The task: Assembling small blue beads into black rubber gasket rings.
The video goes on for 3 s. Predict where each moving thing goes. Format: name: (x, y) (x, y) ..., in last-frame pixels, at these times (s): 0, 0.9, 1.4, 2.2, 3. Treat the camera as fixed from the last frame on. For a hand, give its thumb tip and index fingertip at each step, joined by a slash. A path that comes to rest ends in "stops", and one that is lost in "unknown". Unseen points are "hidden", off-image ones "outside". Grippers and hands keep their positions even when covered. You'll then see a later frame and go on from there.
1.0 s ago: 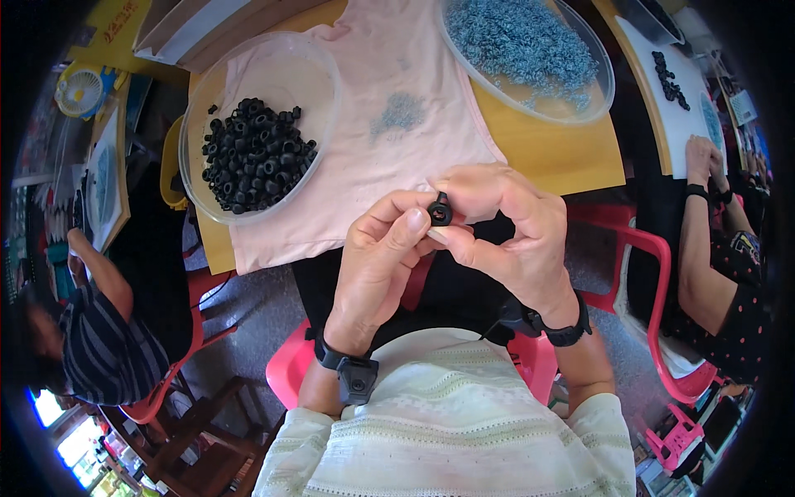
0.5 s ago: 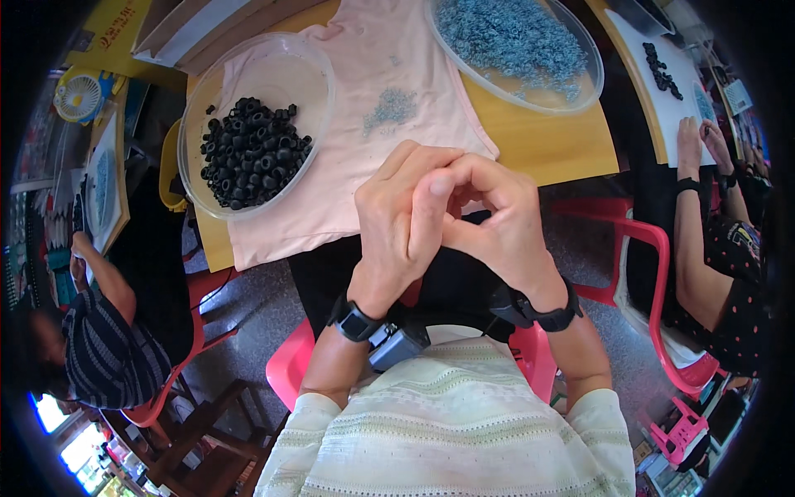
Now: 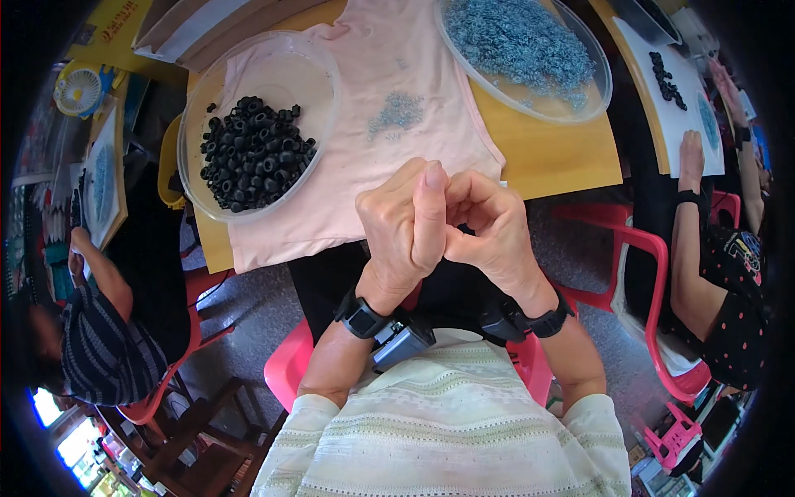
left hand: (431, 165)/(436, 206) (348, 155)/(417, 153) (391, 186)/(415, 192) (356, 178)/(378, 167) (323, 197)/(340, 184)
right hand: (428, 236)/(433, 208) (427, 202)/(433, 165) (430, 203)/(436, 168) unknown

